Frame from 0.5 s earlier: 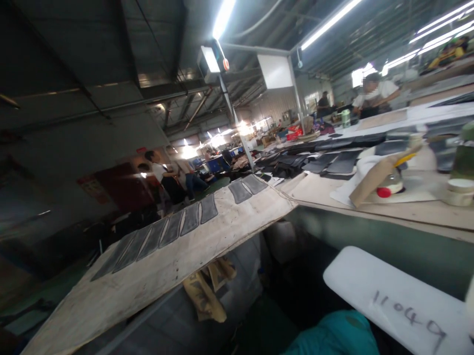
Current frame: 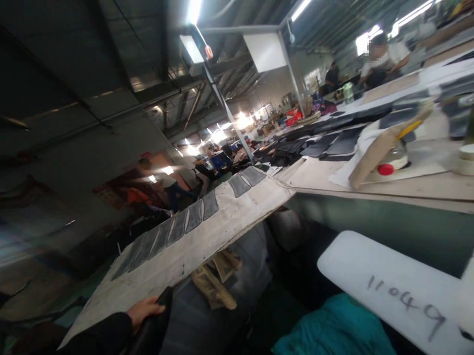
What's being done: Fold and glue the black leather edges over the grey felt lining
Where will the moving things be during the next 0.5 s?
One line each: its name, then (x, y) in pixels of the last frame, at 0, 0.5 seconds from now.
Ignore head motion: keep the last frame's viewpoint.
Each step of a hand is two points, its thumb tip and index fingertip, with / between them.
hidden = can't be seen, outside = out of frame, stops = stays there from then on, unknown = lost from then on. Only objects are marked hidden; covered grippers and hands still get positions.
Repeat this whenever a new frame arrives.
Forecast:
black leather bag body with open bottom: (152, 325) outside
left hand: (192, 294)/(195, 298) (246, 335)/(260, 310)

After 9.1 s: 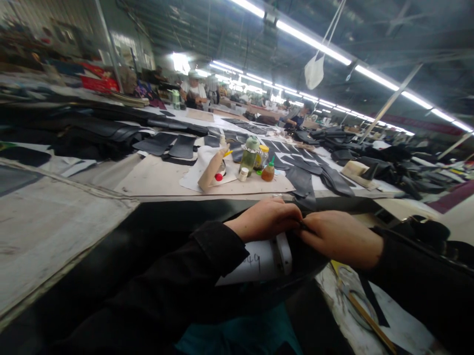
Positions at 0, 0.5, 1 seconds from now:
white hinged form marked 11049: (259, 259) (259, 240) (256, 243)
left hand: (296, 227)/(301, 222) (302, 253)/(294, 255) (323, 268)/(312, 261)
right hand: (300, 229)/(310, 238) (306, 224)/(326, 234) (307, 223)/(330, 234)

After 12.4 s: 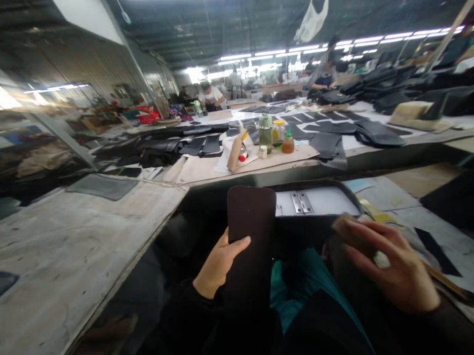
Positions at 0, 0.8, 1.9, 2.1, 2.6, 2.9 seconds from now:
rounded black leather base panel: (250, 248) (256, 253) (258, 256) stops
small brown rubbing block: (348, 229) (271, 207) (271, 230) (270, 217) (284, 207) (263, 232)
left hand: (248, 236)/(245, 222) (257, 246)/(253, 231) stops
right hand: (373, 252)/(374, 229) (271, 228)/(266, 209) (272, 233)/(268, 215) (271, 235)/(268, 216) (281, 217)/(283, 196) (267, 239)/(262, 219)

